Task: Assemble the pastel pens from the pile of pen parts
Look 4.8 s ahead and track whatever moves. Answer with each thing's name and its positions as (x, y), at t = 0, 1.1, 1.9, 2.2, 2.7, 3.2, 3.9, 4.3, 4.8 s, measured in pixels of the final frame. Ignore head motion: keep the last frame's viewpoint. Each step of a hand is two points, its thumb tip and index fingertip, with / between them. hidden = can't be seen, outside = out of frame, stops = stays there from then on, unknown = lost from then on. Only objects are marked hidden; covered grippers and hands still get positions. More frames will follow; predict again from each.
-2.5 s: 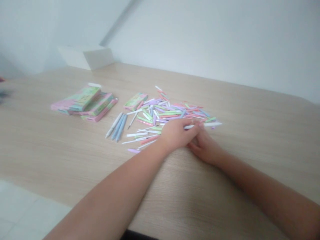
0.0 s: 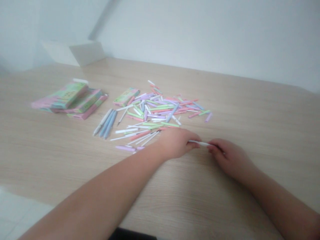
white pen: (201, 143) (203, 144) (204, 145) (204, 144) (209, 123) (191, 114) (199, 142) (200, 143) (202, 146)
left hand: (199, 145)/(200, 142) (201, 146)/(198, 145) (201, 145)/(194, 145) (199, 145)/(192, 146) (202, 128)/(204, 124) (189, 117)/(191, 115) (197, 146)/(194, 139) (198, 146)/(192, 143) (202, 149)/(195, 143)
right hand: (209, 146)/(208, 150) (208, 150)/(207, 147) (242, 159)/(249, 138) unknown

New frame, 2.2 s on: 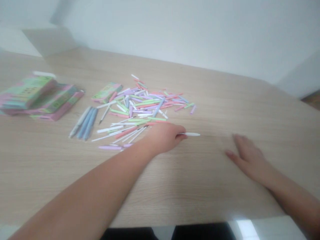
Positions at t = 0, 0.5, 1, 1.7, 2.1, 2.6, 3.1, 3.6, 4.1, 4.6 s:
white pen: (189, 135) (192, 115) (175, 107) (185, 134) (186, 134) (188, 137) (193, 140) (188, 130) (181, 127) (169, 126)
left hand: (185, 136)/(179, 138) (186, 120)/(188, 116) (174, 110)/(176, 108) (183, 137)/(180, 131) (184, 137)/(179, 135) (187, 139)/(182, 135) (190, 143)/(185, 137) (186, 113)/(185, 114) (165, 107)/(184, 123) (155, 102)/(163, 120)

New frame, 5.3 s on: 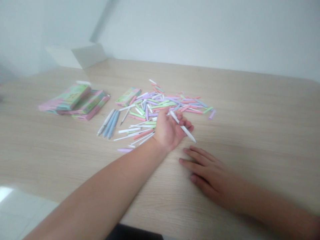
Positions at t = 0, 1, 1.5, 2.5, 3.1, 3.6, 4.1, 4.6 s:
white pen: (182, 127) (149, 95) (130, 107) (97, 127) stops
left hand: (170, 103)/(178, 120) (126, 80)/(140, 81) unknown
right hand: (195, 181)/(180, 164) (148, 161)/(153, 132) (150, 151)/(150, 134) (153, 148)/(152, 133) (170, 137)/(165, 125) (170, 139)/(164, 126) (154, 159)/(144, 145) (170, 140)/(162, 135)

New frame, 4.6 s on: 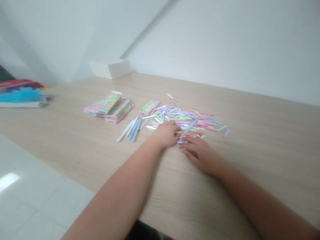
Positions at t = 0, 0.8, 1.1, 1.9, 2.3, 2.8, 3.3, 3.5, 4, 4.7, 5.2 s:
purple pen barrel: (180, 140) (180, 140) (180, 140) (180, 140) (178, 143) (187, 135) (188, 136) (192, 137) stops
left hand: (180, 134)/(181, 132) (176, 133)/(174, 132) (174, 133)/(174, 132) (176, 130)/(176, 130) (178, 132)/(178, 132) (184, 134)/(182, 137) (184, 138)/(186, 138) (190, 139)/(194, 137) (191, 134)/(192, 137) (191, 130)/(189, 132) (190, 135)/(191, 135)
right hand: (186, 152)/(178, 146) (184, 151)/(181, 151) (186, 149)/(183, 151) (197, 147)/(188, 141) (194, 149)/(189, 149) (192, 142)/(190, 134) (193, 140)/(189, 136) (195, 139)/(189, 135) (194, 141)/(192, 131) (193, 140)/(192, 135) (195, 137)/(194, 134)

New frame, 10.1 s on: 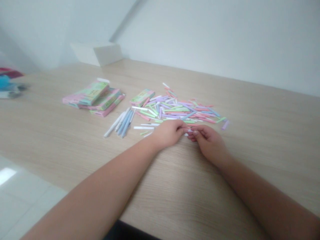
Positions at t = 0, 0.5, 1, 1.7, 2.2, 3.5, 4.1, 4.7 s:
purple pen barrel: (190, 131) (191, 131) (214, 126) (211, 128) (207, 127) (201, 130) (202, 130) (203, 129)
left hand: (187, 129)/(186, 132) (188, 125)/(185, 129) (191, 140)/(190, 131) (198, 137)/(196, 131) (173, 123)/(177, 125) (175, 117)/(176, 114) (186, 112)/(185, 111) (186, 110)/(183, 109)
right hand: (192, 130)/(189, 129) (190, 136)/(187, 125) (210, 125)/(210, 118) (208, 126)/(207, 119) (204, 130)/(204, 121) (198, 132)/(195, 123) (198, 130)/(196, 126) (201, 127)/(197, 126)

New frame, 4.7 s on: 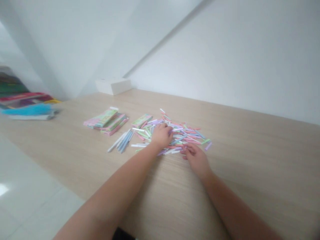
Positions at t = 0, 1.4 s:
purple pen barrel: (186, 149) (178, 148)
left hand: (173, 133)/(172, 131) (171, 151)/(175, 150)

